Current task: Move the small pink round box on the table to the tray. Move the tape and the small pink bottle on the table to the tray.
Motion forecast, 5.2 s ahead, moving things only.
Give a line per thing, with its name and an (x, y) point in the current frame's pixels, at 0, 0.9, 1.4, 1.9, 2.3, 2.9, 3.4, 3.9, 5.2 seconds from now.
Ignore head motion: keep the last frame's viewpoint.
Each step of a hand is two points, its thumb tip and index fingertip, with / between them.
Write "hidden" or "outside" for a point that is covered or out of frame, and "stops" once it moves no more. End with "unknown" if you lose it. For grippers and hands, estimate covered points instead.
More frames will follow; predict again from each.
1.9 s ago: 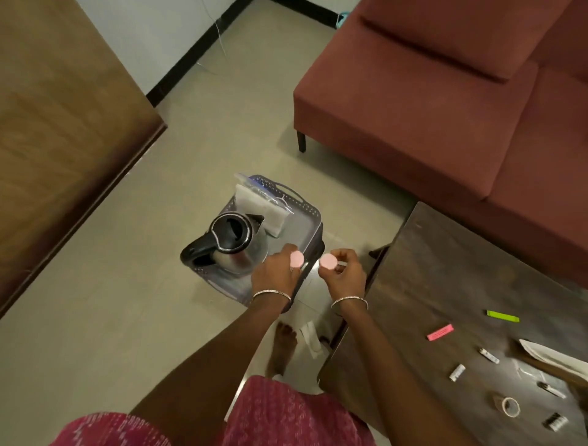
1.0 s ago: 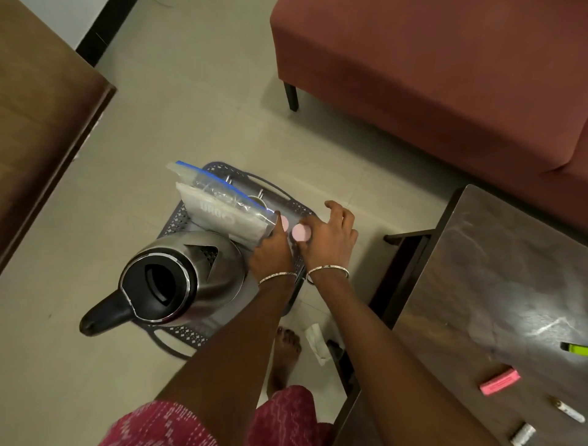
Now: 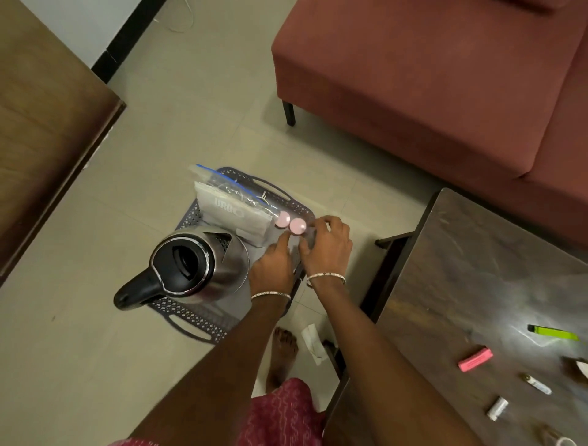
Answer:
small roll of tape: (560, 440) (560, 440) (560, 440) (560, 440) (560, 440) outside outside outside (279, 244)
small bottle with bright pink cap: hidden outside outside outside outside outside outside outside (297, 240)
left hand: (286, 247)/(283, 228) outside outside outside outside/(574, 438) outside outside outside (273, 245)/(271, 232)
right hand: (306, 238)/(311, 224) outside outside outside outside outside outside outside (292, 248)/(300, 236)

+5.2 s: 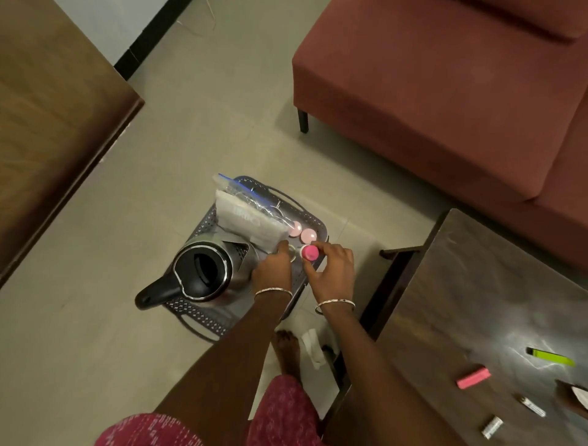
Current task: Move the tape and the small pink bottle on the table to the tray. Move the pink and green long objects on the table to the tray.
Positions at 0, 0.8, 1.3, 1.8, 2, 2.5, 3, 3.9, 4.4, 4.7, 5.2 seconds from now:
long pink clip: (473, 378) (473, 378) (473, 378) (473, 378) (473, 378) (473, 378) (473, 378) (477, 377) (501, 399) (486, 411) (350, 365)
long lime green clip: (550, 356) (550, 356) (550, 356) (550, 356) (550, 356) (550, 356) (550, 356) (537, 361) (546, 394) (518, 414) (387, 372)
left hand: (285, 254)/(284, 241) (281, 246)/(282, 244) (284, 252)/(286, 233) (288, 316)/(285, 301) (305, 376)/(302, 366) outside outside (476, 384)/(465, 372) (506, 416)/(503, 414) (495, 432)/(486, 429) (357, 381)/(347, 379)
right hand: (304, 259)/(312, 248) (305, 255)/(312, 246) (302, 257)/(312, 239) (335, 327)/(337, 308) (364, 390)/(360, 369) outside outside (554, 377)/(554, 362) (565, 418)/(558, 413) outside/(527, 439) (386, 396)/(391, 399)

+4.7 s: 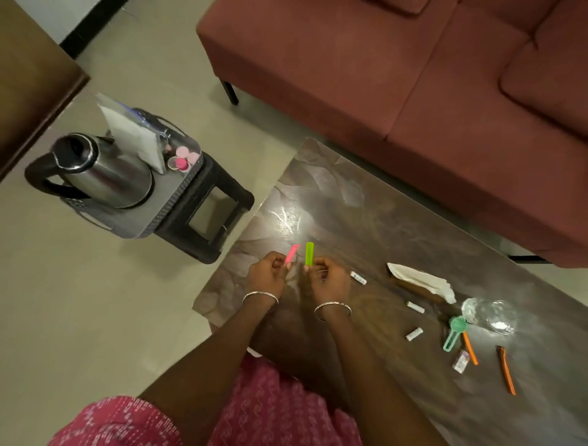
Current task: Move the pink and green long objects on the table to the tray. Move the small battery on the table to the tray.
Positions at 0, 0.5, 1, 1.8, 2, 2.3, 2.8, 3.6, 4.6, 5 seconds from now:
long pink clip: (290, 255) (189, 223) (159, 188) (172, 183) stops
long lime green clip: (310, 254) (217, 227) (173, 189) (179, 185) stops
left hand: (291, 265)/(287, 265) (190, 229)/(183, 228) (152, 195)/(155, 195) (166, 186)/(168, 187) (165, 187)/(169, 185) (163, 189)/(169, 179) (157, 185)/(161, 180) (234, 245)/(239, 241) (336, 301)/(327, 288) (334, 293)/(329, 288)
right hand: (307, 269)/(309, 266) (209, 238)/(209, 236) (164, 193)/(165, 192) (176, 180)/(185, 186) (176, 181)/(183, 187) (175, 183)/(176, 184) (187, 183)/(182, 180) (279, 264)/(274, 254) (414, 330)/(425, 340) (410, 325)/(410, 330)

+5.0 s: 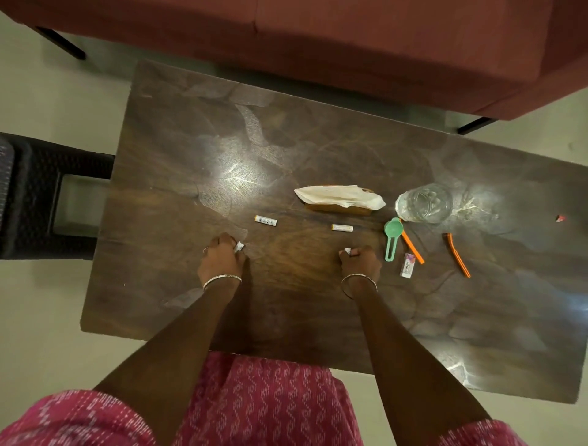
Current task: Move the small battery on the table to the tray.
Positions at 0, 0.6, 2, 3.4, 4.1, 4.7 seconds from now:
small white battery: (238, 247) (225, 240) outside hidden outside outside
small white battery: (348, 251) (256, 239) outside outside outside outside
left hand: (241, 250)/(233, 246) (225, 244)/(225, 227) outside outside outside outside
right hand: (342, 251)/(344, 255) (251, 240)/(254, 224) outside outside outside outside

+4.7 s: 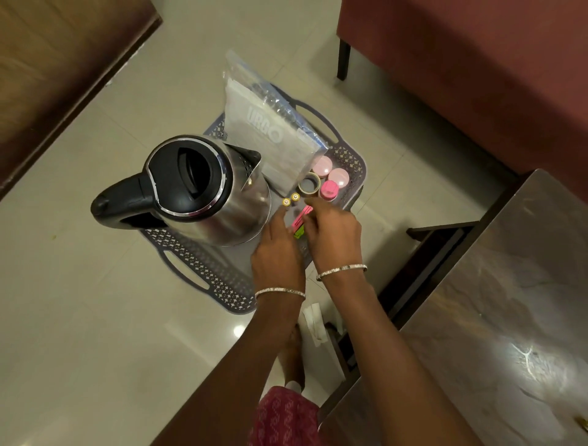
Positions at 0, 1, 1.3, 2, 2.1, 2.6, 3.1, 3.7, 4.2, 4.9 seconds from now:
small white battery: outside outside outside outside outside (527, 422) (365, 322) (289, 229) (289, 217) (289, 214)
small white battery: outside outside outside outside outside (565, 445) (409, 330) (328, 209) (305, 207) (300, 206)
left hand: (289, 226)/(281, 207) outside outside outside outside (562, 438)/(535, 424) (378, 329)/(365, 317) (293, 235)/(289, 225) (288, 216)/(285, 207) (289, 211)/(287, 205)
right hand: (310, 213)/(305, 203) outside outside outside outside outside (421, 337)/(417, 331) (325, 214)/(331, 206) (305, 209)/(307, 200) (305, 206)/(306, 197)

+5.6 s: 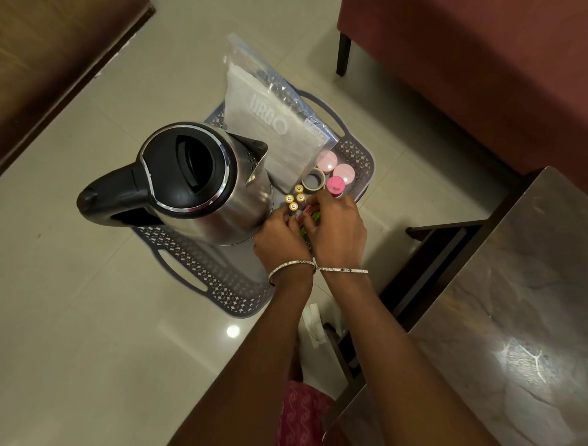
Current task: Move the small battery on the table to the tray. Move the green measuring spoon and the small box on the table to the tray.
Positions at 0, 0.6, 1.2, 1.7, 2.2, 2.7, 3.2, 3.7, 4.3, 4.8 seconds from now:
left hand: (292, 214)/(289, 202) (292, 213)/(290, 202) (295, 214)/(291, 198) (293, 214)/(288, 196) (297, 215)/(293, 203) (287, 233)/(283, 224) (412, 348)/(414, 337) outside outside outside
right hand: (310, 213)/(312, 205) (313, 208)/(311, 199) (311, 206)/(306, 199) (311, 203)/(306, 198) (314, 206)/(310, 202) (318, 228)/(313, 213) (435, 360)/(422, 347) outside outside outside

